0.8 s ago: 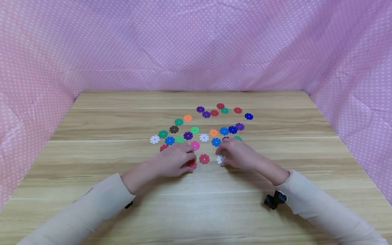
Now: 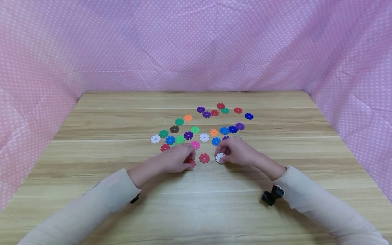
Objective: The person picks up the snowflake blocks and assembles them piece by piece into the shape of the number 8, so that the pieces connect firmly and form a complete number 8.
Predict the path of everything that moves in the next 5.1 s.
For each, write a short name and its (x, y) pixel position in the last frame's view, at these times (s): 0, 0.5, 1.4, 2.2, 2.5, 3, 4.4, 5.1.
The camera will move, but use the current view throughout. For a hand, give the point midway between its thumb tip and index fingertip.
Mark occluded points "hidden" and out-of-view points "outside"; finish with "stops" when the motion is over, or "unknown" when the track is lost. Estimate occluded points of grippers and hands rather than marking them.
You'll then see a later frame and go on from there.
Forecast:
red snowflake block: (191, 163) (191, 160) (196, 144) (202, 142) (202, 147) (200, 155) (186, 149) (190, 142)
white snowflake block: (220, 158) (217, 157) (208, 139) (209, 136) (208, 141) (204, 148) (189, 141) (195, 136)
red snowflake block: (204, 158) (204, 158) (204, 158) (204, 158) (204, 158) (204, 158) (203, 154) (204, 130)
left hand: (192, 168) (193, 167) (194, 142) (200, 141) (199, 143) (199, 153) (183, 147) (188, 139)
right hand: (216, 161) (214, 159) (205, 140) (209, 138) (209, 140) (202, 147) (202, 153) (204, 129)

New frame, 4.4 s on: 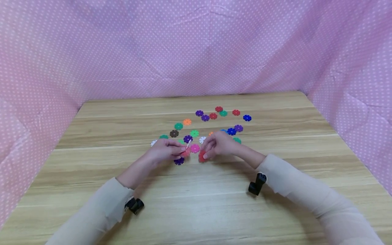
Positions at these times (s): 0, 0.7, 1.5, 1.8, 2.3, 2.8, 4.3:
red snowflake block: (185, 152) (189, 145) (190, 147) (190, 145) (196, 150) (193, 165) (188, 162)
white snowflake block: (189, 144) (194, 139) (196, 141) (195, 138) (199, 142) (195, 156) (189, 154)
red snowflake block: (202, 157) (202, 133) (202, 139) (201, 134) (200, 136) (195, 149) (190, 147)
left hand: (183, 150) (187, 142) (189, 146) (189, 141) (193, 147) (189, 146) (188, 147)
right hand: (201, 156) (202, 132) (199, 137) (200, 130) (201, 134) (197, 147) (212, 145)

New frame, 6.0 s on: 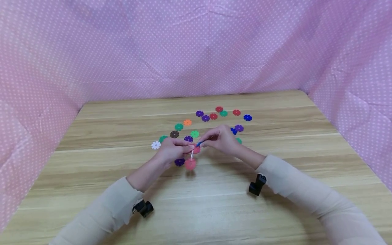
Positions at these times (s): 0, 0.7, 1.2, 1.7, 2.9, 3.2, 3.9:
red snowflake block: (190, 164) (203, 169) (205, 175) (201, 168) (196, 165) (196, 164) (192, 169)
white snowflake block: (192, 155) (201, 161) (201, 167) (196, 160) (192, 158) (193, 157) (191, 160)
red snowflake block: (193, 148) (198, 152) (198, 159) (193, 153) (189, 150) (190, 149) (193, 153)
blue snowflake block: (200, 144) (202, 146) (200, 153) (194, 146) (193, 143) (194, 142) (197, 147)
purple snowflake block: hidden hidden hidden (227, 143) (216, 138) (208, 138) (203, 142)
left hand: (192, 148) (194, 150) (196, 157) (190, 153) (187, 149) (188, 147) (191, 150)
right hand: (198, 145) (200, 146) (199, 151) (219, 138) (215, 138) (207, 136) (201, 140)

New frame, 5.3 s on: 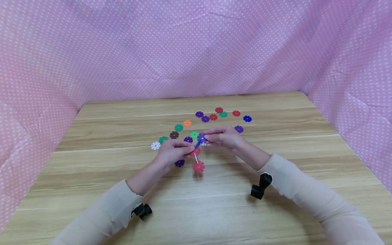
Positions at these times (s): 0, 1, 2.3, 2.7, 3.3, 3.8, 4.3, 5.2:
red snowflake block: (198, 166) (211, 179) (208, 176) (206, 175) (206, 172) (204, 175) (205, 180) (220, 166)
white snowflake block: (196, 159) (205, 173) (201, 172) (200, 170) (200, 168) (198, 170) (198, 173) (213, 164)
red snowflake block: (194, 151) (199, 168) (195, 166) (193, 164) (194, 162) (192, 163) (193, 166) (205, 161)
blue snowflake block: (198, 144) (199, 160) (194, 158) (193, 156) (193, 155) (192, 155) (194, 158) (201, 154)
purple snowflake block: (203, 139) (199, 151) (194, 150) (193, 148) (193, 147) (193, 148) (196, 150) (198, 146)
green snowflake block: hidden hidden (236, 141) (226, 140) (204, 138) (199, 141) (200, 145) (200, 140)
right hand: (204, 136) (198, 148) (235, 143) (225, 141) (204, 138) (200, 141) (200, 145) (200, 137)

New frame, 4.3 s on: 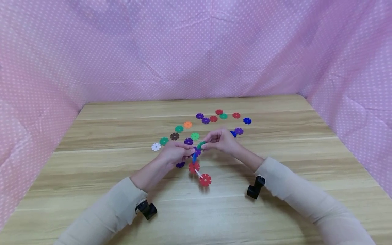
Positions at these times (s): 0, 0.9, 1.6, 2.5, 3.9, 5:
red snowflake block: (205, 180) (220, 167) (213, 167) (214, 169) (209, 174) (222, 165)
white snowflake block: (199, 174) (213, 165) (206, 165) (206, 166) (202, 170) (215, 167)
red snowflake block: (194, 167) (205, 162) (198, 162) (199, 163) (194, 165) (208, 167)
blue snowflake block: (195, 159) (201, 155) (195, 154) (196, 157) (193, 157) (203, 162)
green snowflake block: (201, 146) (201, 141) (195, 140) (195, 142) (196, 142) (199, 148)
orange snowflake block: (214, 138) (214, 138) (214, 138) (214, 139) (202, 136) (199, 140)
right hand: (201, 146) (201, 138) (211, 133) (211, 140) (198, 134) (199, 139)

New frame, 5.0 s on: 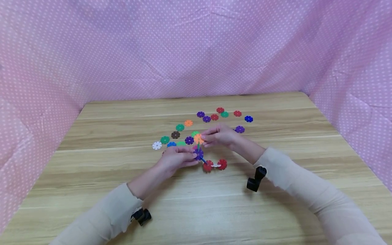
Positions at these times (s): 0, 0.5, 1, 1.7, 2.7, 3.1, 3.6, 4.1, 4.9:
red snowflake block: (222, 164) (223, 169) (217, 173) (198, 176) (202, 179) (204, 179) (205, 180) (205, 181) (220, 167)
white snowflake block: (216, 166) (215, 171) (209, 175) (190, 178) (194, 180) (196, 180) (197, 180) (197, 182) (215, 172)
red snowflake block: (208, 166) (207, 172) (201, 176) (183, 180) (187, 182) (188, 182) (189, 182) (189, 182) (209, 177)
blue snowflake block: (203, 161) (201, 167) (195, 171) (176, 176) (180, 177) (181, 177) (182, 177) (183, 177) (201, 175)
purple snowflake block: (198, 154) (196, 161) (189, 166) (170, 171) (174, 172) (176, 171) (177, 171) (178, 171) (194, 173)
green snowflake block: (199, 147) (196, 154) (189, 158) (169, 163) (174, 164) (176, 163) (178, 163) (179, 162) (189, 166)
orange snowflake block: (199, 139) (196, 146) (190, 150) (169, 155) (175, 156) (177, 156) (178, 155) (181, 155) (186, 159)
purple snowflake block: (180, 162) (180, 162) (180, 162) (180, 162) (191, 163) (192, 163) (188, 152) (186, 148) (187, 151)
left hand: (194, 155) (187, 149) (185, 150) (165, 155) (171, 157) (173, 156) (174, 155) (176, 155) (182, 160)
right hand: (200, 138) (197, 144) (190, 149) (181, 159) (191, 164) (189, 165) (187, 155) (185, 149) (184, 151)

